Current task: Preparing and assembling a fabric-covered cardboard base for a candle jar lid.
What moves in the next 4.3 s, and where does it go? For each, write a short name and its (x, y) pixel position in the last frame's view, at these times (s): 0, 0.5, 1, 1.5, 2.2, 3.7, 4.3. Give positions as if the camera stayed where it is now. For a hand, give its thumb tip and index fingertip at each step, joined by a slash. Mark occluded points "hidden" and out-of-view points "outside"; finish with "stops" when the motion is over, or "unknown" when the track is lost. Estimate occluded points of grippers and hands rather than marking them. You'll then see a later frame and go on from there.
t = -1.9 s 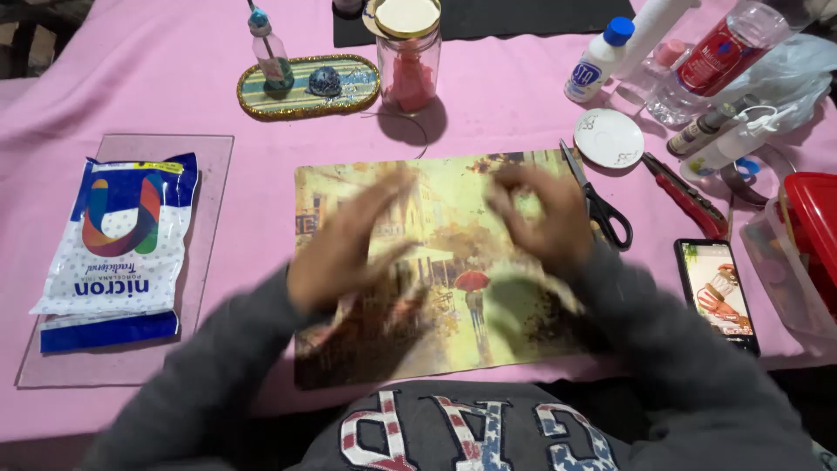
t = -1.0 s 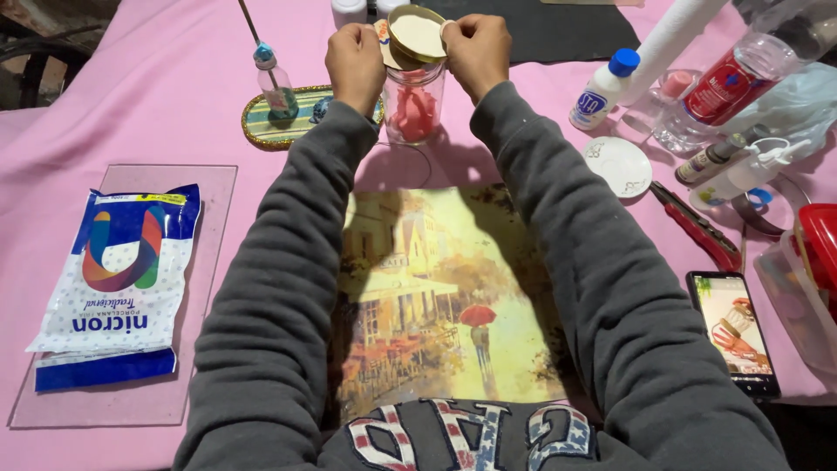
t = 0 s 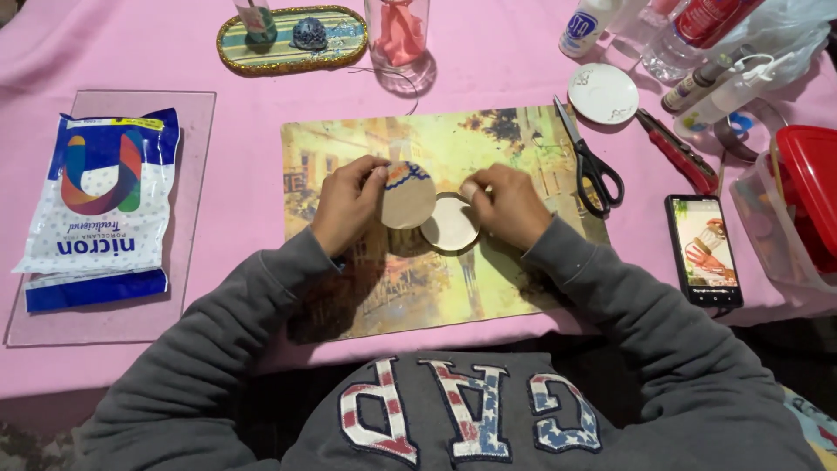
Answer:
gold metal jar lid with white inside: (450, 224) (446, 235) (443, 247) (444, 243) (435, 244) stops
round cardboard disc with blue and orange print: (405, 195) (444, 225) (442, 239) (444, 236) (433, 235) (413, 186) (436, 220)
black-handled scissors: (585, 158) (585, 158) (585, 158) (585, 158) (585, 158) (587, 182) (499, 183)
left hand: (382, 170)/(392, 164) (440, 289)/(426, 184) (440, 283)/(436, 210) (435, 280)/(435, 210) (429, 277)/(428, 209) (430, 185)/(417, 165) (444, 225)/(436, 178)
right hand: (467, 188)/(467, 186) (455, 202)/(448, 189) (453, 214)/(445, 203) (456, 216)/(452, 207) (446, 226)/(445, 205) (603, 212)/(612, 188) (483, 222)/(500, 186)

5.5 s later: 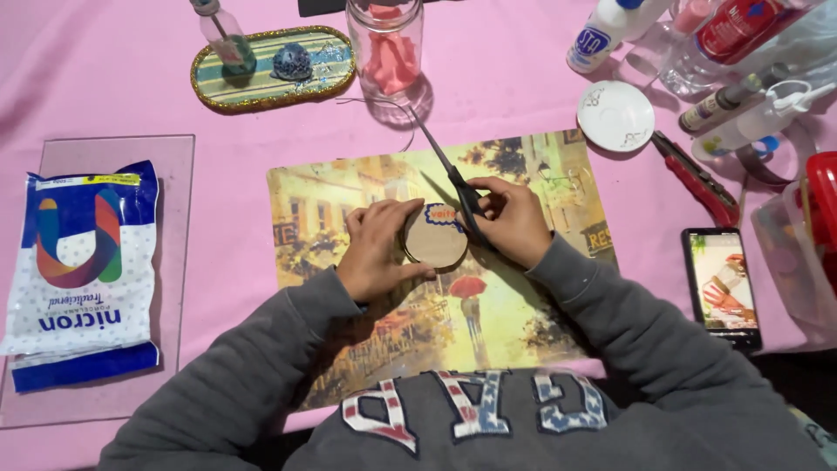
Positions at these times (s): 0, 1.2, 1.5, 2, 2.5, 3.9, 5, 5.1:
gold metal jar lid with white inside: (435, 242) (432, 234) (426, 232) stops
round cardboard disc with blue and orange print: (435, 235) (429, 225) (427, 226) (426, 219) (418, 215) (404, 230) stops
black-handled scissors: (458, 183) (451, 194) (445, 190) (446, 183) (491, 161) (454, 246) stops
left hand: (432, 280)/(419, 203) (433, 262)/(417, 197) (432, 262)/(414, 199) (433, 259)/(414, 190) (425, 215)/(413, 198) (418, 227)/(407, 220) (414, 225)/(402, 215) (422, 228)/(408, 218)
right hand: (458, 215)/(465, 182) (463, 216)/(454, 179) (459, 214)/(448, 178) (460, 208)/(452, 172) (453, 206)/(466, 176) (438, 287)/(440, 257) stops

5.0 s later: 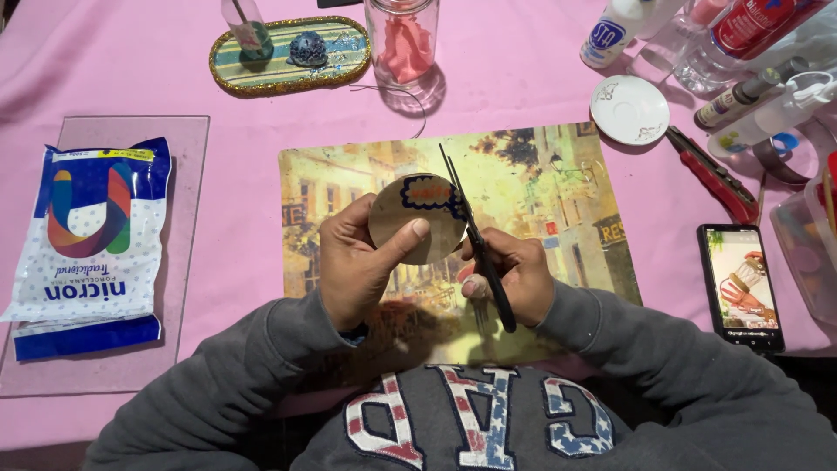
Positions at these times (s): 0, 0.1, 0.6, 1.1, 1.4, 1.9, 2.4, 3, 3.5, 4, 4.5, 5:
round cardboard disc with blue and orange print: (417, 220) (421, 224) (420, 224) (422, 227) (422, 229) (423, 234) (423, 240) (419, 250) (421, 254) (420, 258) (419, 259) (422, 230)
left hand: (431, 217)/(419, 206) (440, 220)/(425, 209) (440, 223)/(425, 216) (441, 225)/(423, 225) (435, 229)/(415, 229) (436, 235)/(412, 240) (429, 244)/(406, 247) (430, 254)/(409, 254) (431, 262)/(413, 259) (428, 265)/(411, 261) (420, 264)/(410, 259) (438, 225)/(435, 229)
right hand: (453, 284)/(460, 256) (455, 287)/(462, 255) (461, 284)/(468, 253) (462, 286)/(471, 252) (465, 280)/(477, 248) (468, 279)/(480, 246) (475, 279)/(483, 246) (486, 288)/(486, 250) (488, 286)/(486, 251) (488, 285)/(487, 251) (492, 283)/(487, 247) (471, 275)/(478, 245)

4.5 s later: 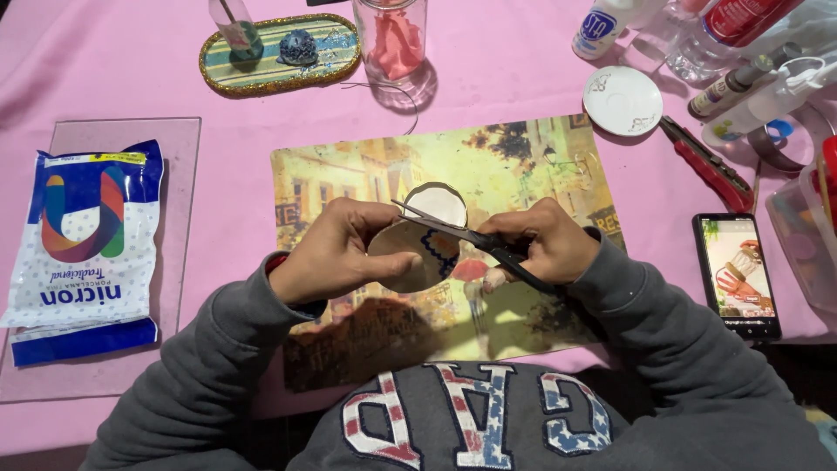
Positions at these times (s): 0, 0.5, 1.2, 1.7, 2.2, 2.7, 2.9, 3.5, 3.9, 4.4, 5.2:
round cardboard disc with blue and orange print: (413, 254) (415, 225) (417, 230) (417, 236) (420, 240) (420, 244) (425, 246) (424, 250) (424, 252) (424, 257) (408, 194)
black-handled scissors: (481, 242) (486, 228) (481, 229) (485, 232) (486, 234) (485, 235) (483, 236) (485, 237) (487, 237) (488, 239) (529, 162)
left hand: (415, 259)/(404, 254) (431, 219)/(428, 223) (430, 224)/(427, 229) (421, 236)/(419, 236) (433, 235)/(429, 240) (428, 242)/(425, 245) (433, 246)/(431, 250) (432, 250)/(428, 252) (428, 250)/(426, 253) (429, 258)/(423, 260) (406, 195)/(415, 183)
right hand: (488, 276)/(483, 241) (466, 269)/(472, 238) (466, 270)/(474, 241) (476, 273)/(478, 239) (482, 271)/(483, 238) (480, 272)/(481, 238) (481, 276)/(482, 240) (486, 276)/(483, 240) (490, 273)/(488, 236) (493, 277)/(484, 237) (539, 196)/(549, 161)

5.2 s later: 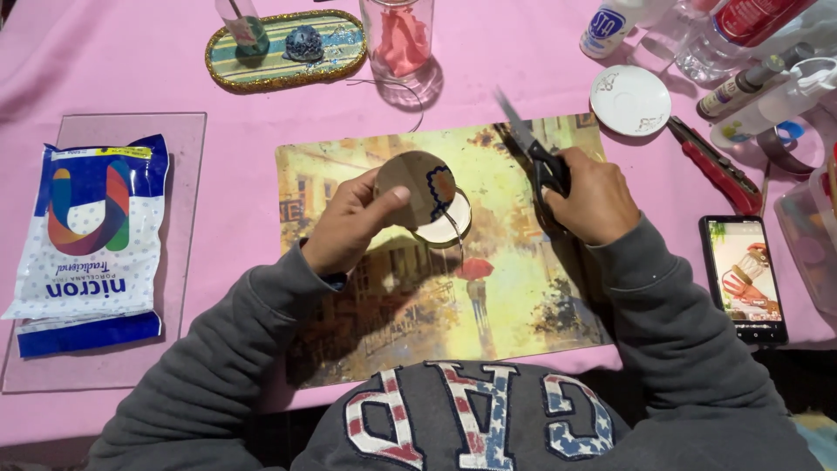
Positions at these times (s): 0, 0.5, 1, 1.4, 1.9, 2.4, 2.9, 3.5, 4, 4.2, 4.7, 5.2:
round cardboard disc with blue and orange print: (415, 188) (418, 195) (419, 189) (439, 208) (446, 213) (445, 218) (445, 213) (439, 214) (443, 219) stops
left hand: (412, 190)/(422, 177) (413, 191)/(402, 151) (404, 176)/(387, 170) (435, 198)/(417, 190) (455, 257)/(424, 187) (452, 259)/(431, 192) (455, 260)/(420, 182) (448, 249)/(430, 182) (449, 248)/(438, 187) (450, 250)/(444, 191) stops
right hand: (546, 192)/(557, 155) (515, 201)/(509, 184) (506, 205)/(513, 206) (460, 218)/(464, 176) (460, 220)/(462, 182) (461, 232)/(460, 192) (481, 201)/(469, 185) (481, 201)/(469, 190) (475, 207)/(469, 192) (468, 219)/(476, 204) (463, 217)/(479, 209) (464, 217)/(473, 198)

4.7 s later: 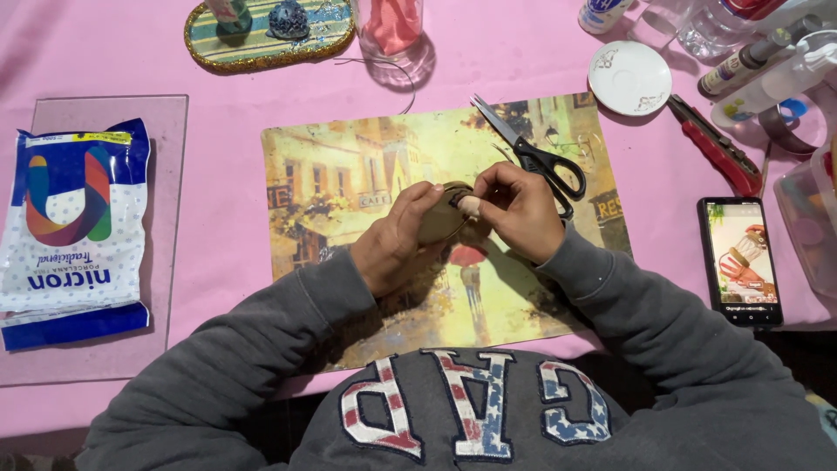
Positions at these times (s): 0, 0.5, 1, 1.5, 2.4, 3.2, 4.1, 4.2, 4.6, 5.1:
gold metal jar lid with white inside: (443, 213) (442, 210) (445, 217) (446, 215) (445, 219) (443, 224) (380, 173) stops
round cardboard disc with blue and orange print: (441, 216) (439, 213) (442, 221) (443, 221) (444, 227) (443, 229) (459, 196) (456, 202) (450, 205) (445, 216)
left hand: (446, 242)/(445, 184) (443, 241)/(439, 184) (448, 243)/(446, 189) (458, 244)/(447, 189) (455, 251)/(452, 194) (449, 259)/(447, 195) (418, 206)/(386, 128) (427, 213)/(426, 174) (437, 208)/(437, 204) (428, 200)/(428, 204)
right hand: (458, 204)/(474, 196) (458, 204)/(468, 184) (467, 197)/(477, 198) (467, 206)/(479, 206) (466, 210)/(474, 210) (466, 211)/(461, 200) (472, 181)/(475, 171) (463, 183)/(466, 177) (466, 191)/(468, 194) (441, 207)/(448, 207)

